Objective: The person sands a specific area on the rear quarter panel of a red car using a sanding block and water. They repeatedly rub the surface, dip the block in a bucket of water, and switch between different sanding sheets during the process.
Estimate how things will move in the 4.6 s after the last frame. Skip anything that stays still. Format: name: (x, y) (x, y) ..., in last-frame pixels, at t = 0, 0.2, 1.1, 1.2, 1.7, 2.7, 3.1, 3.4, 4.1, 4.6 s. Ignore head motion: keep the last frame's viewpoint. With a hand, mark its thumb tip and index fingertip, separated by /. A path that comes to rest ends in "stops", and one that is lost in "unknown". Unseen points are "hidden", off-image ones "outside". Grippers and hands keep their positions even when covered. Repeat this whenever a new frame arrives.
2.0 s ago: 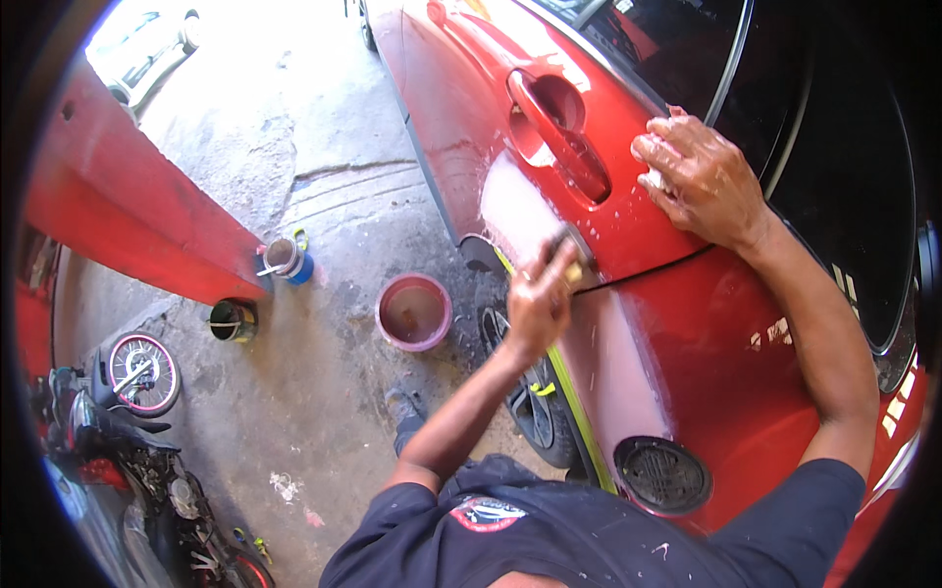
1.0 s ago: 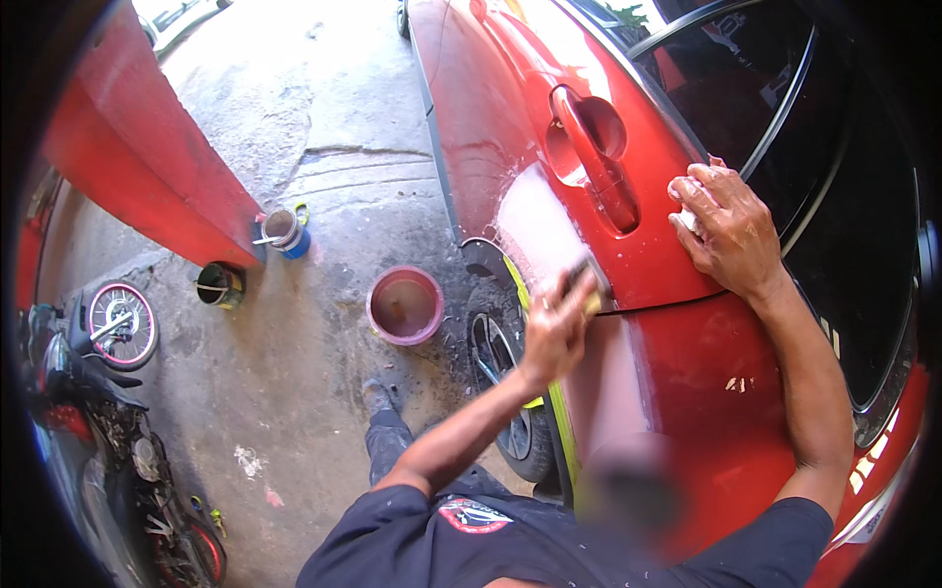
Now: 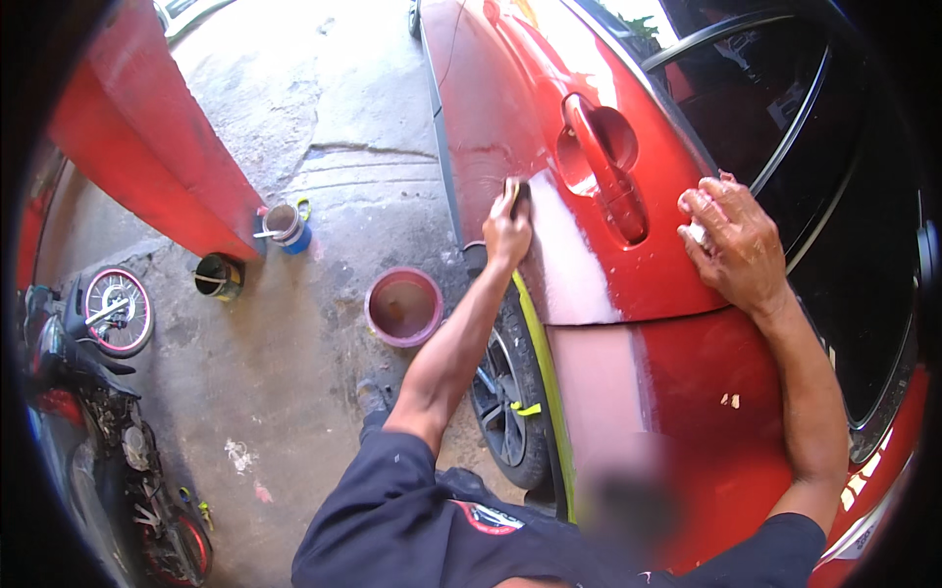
sanding block: (517, 198) (560, 292) (506, 230) (529, 267) (498, 218) (558, 290) (559, 278) (558, 288) (561, 288) (564, 272)
yellow-backed sandpaper sheet: (514, 197) (562, 301) (503, 229) (526, 267) (494, 217) (558, 299) (559, 286) (559, 295) (562, 294) (565, 280)
left hand: (525, 212)/(517, 189) (552, 300)/(552, 264) (521, 238)/(509, 225) (532, 265)/(518, 246) (514, 228)/(498, 216) (550, 297)/(550, 266) (549, 291)/(551, 258) (553, 290)/(552, 260) (554, 299)/(552, 268) (559, 280)/(564, 250)

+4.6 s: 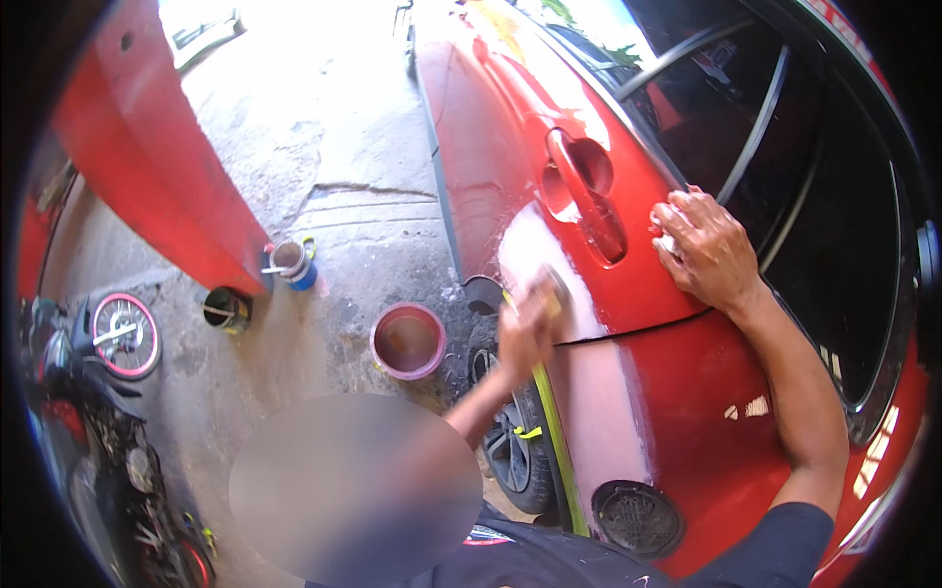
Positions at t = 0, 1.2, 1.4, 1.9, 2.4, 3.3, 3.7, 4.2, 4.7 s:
sanding block: (551, 294) (533, 223) (575, 301) (537, 242) (580, 289) (559, 274) (585, 292) (584, 268) (503, 208)
yellow-backed sandpaper sheet: (552, 301) (539, 225) (577, 309) (539, 244) (581, 297) (562, 278) (592, 295) (593, 270) (508, 207)
small pink cloth: (665, 241) (657, 228) (660, 236) (658, 228) (669, 233) (666, 234) (675, 239) (684, 230) (668, 219)
left hand: (547, 301)/(549, 273) (542, 262)/(546, 225) (562, 311)/(567, 276) (546, 275)/(549, 239) (565, 308)/(565, 277) (550, 293)/(552, 256) (570, 294)/(568, 262) (584, 286)/(581, 253) (526, 229)/(519, 205)
right hand: (668, 241)/(664, 210) (658, 233)/(657, 203) (658, 238)/(659, 209) (659, 233)/(658, 203) (661, 231)/(660, 199) (661, 230)/(659, 199) (666, 234)/(663, 203) (669, 229)/(667, 197) (660, 221)/(655, 188)

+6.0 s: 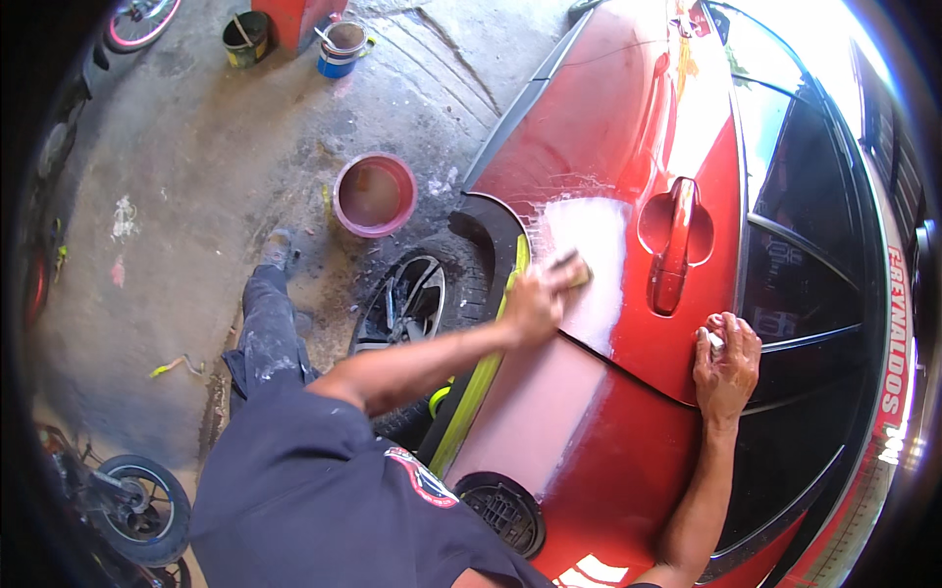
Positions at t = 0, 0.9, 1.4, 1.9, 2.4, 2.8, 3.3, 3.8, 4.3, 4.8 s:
sanding block: (571, 272) (540, 177) (559, 223) (586, 315) (610, 197) (606, 174) (570, 301) (564, 268) (579, 179) (581, 229)
yellow-backed sandpaper sheet: (577, 276) (542, 177) (563, 228) (585, 328) (618, 205) (613, 180) (573, 311) (562, 272) (579, 179) (578, 229)
small pink cloth: (714, 340) (719, 321) (716, 329) (712, 337) (716, 317) (715, 315) (712, 339) (710, 330) (708, 320) (699, 314)
left hand: (559, 264)/(573, 240) (555, 207)/(554, 187) (552, 242)/(567, 218) (570, 314)/(601, 294) (604, 241)/(623, 218) (602, 228)/(616, 212) (567, 290)/(588, 265) (550, 275)/(570, 250) (573, 194)/(581, 176) (575, 244)/(592, 222)

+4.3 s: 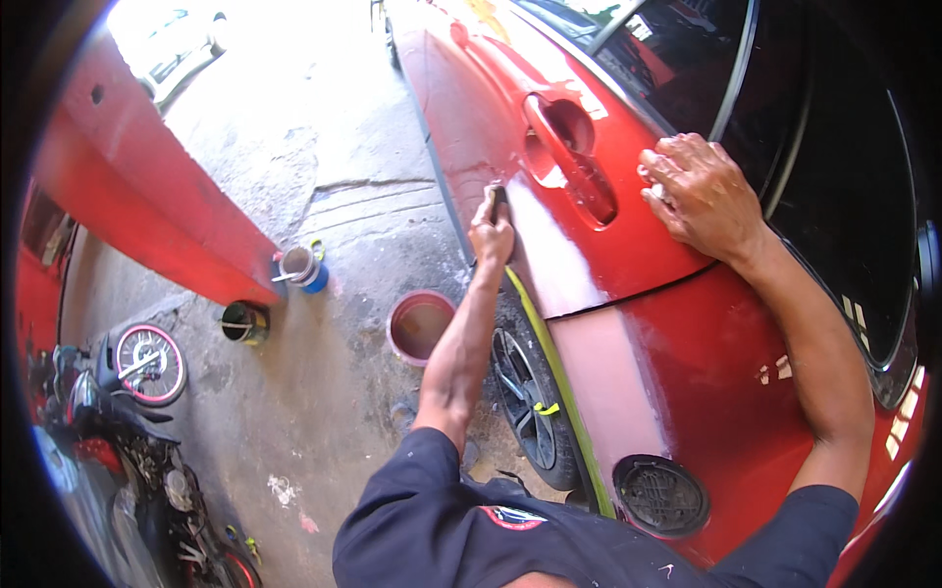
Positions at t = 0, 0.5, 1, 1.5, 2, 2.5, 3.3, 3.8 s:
sanding block: (497, 200) (527, 232) (586, 290) (526, 196) (503, 239) (476, 291) (475, 387) (461, 438)
yellow-backed sandpaper sheet: (497, 200) (526, 235) (591, 301) (527, 197) (504, 240) (476, 291) (472, 379) (460, 431)
left hand: (506, 213)/(497, 195) (536, 246)/(529, 220) (578, 301)/(578, 267) (527, 225)/(526, 198) (501, 156)/(500, 136) (477, 301)/(484, 276) (140, 396)/(141, 423) (180, 226)/(188, 237)
right hand: (654, 190)/(648, 157) (652, 190)/(645, 158) (663, 193)/(657, 160) (655, 189)/(647, 156) (620, 150)/(606, 125) (520, 313)/(531, 312) (452, 408)/(484, 408) (434, 439)/(451, 454)

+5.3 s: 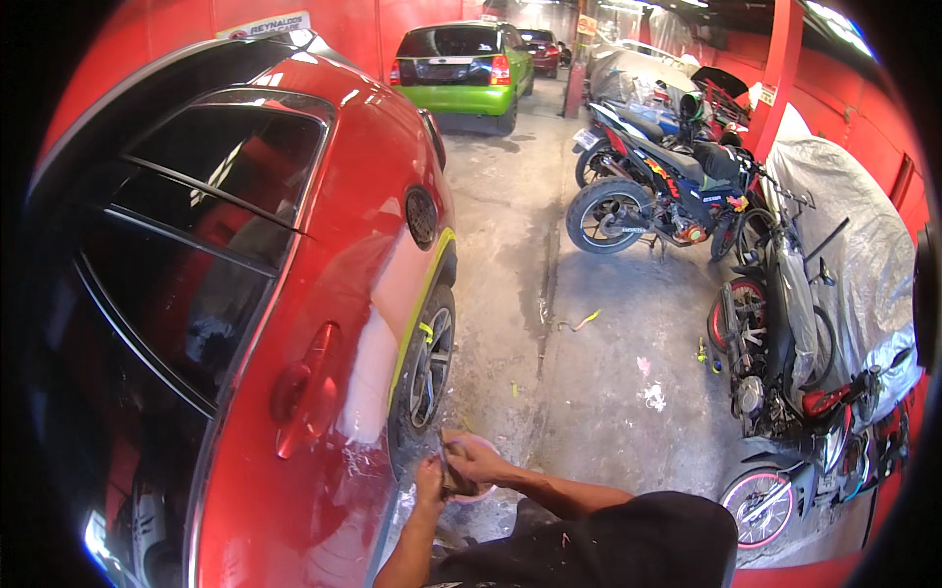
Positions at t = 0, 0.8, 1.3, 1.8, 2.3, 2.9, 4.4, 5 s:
sanding block: (456, 470) (504, 465) (482, 454) (478, 453) (477, 456) (482, 446) (481, 451) (485, 454)
yellow-backed sandpaper sheet: (452, 467) (502, 462) (480, 452) (477, 452) (475, 455) (479, 448) (469, 444) (469, 441)
small pink cloth: hidden (484, 485) (473, 471) (465, 464) (474, 483) (467, 438) hidden hidden
left hand: (441, 457)/(449, 455) (494, 477)/(493, 481) (470, 471)/(476, 467) (462, 439)/(468, 445) (476, 492)/(473, 495) (470, 454)/(472, 441) (466, 453)/(470, 457) (460, 451)/(461, 449)
right hand: (446, 459)/(448, 440) (493, 472)/(512, 469) (474, 461)/(487, 449) (478, 456)/(488, 450) (474, 458)/(480, 455) (483, 434)/(484, 430) stops

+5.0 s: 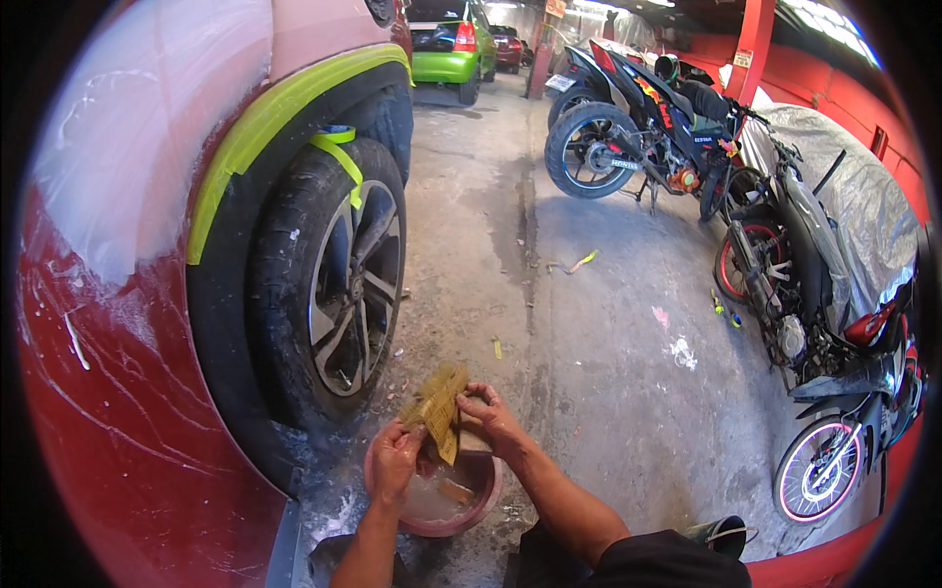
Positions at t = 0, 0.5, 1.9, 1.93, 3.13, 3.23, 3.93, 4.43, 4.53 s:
sanding block: (474, 435) (482, 420) (482, 427) (481, 427) (526, 385) (520, 391) (498, 446) (490, 445) (487, 431)
yellow-backed sandpaper sheet: (439, 410) (435, 412) (442, 423) (440, 421) (417, 428) (413, 427) (445, 427) (449, 428) (443, 435)
worn sandpaper piece: hidden hidden hidden hidden (485, 386) (476, 396) (480, 410) stops
left hand: (423, 431)/(424, 427) (410, 431)/(405, 426) (442, 442)/(436, 434) (440, 441)/(435, 431) (391, 432)/(381, 421) (391, 431)/(378, 420) (428, 422)/(436, 429) (442, 433)/(446, 430) (431, 430)/(440, 428)
right hand: (458, 396)/(463, 392) (461, 406)/(471, 378) (471, 404)/(473, 376) (473, 402)/(475, 376) (503, 406)/(493, 379) (488, 412)/(484, 388) (463, 425)/(462, 410) (451, 431)/(452, 414) (451, 417)/(456, 406)

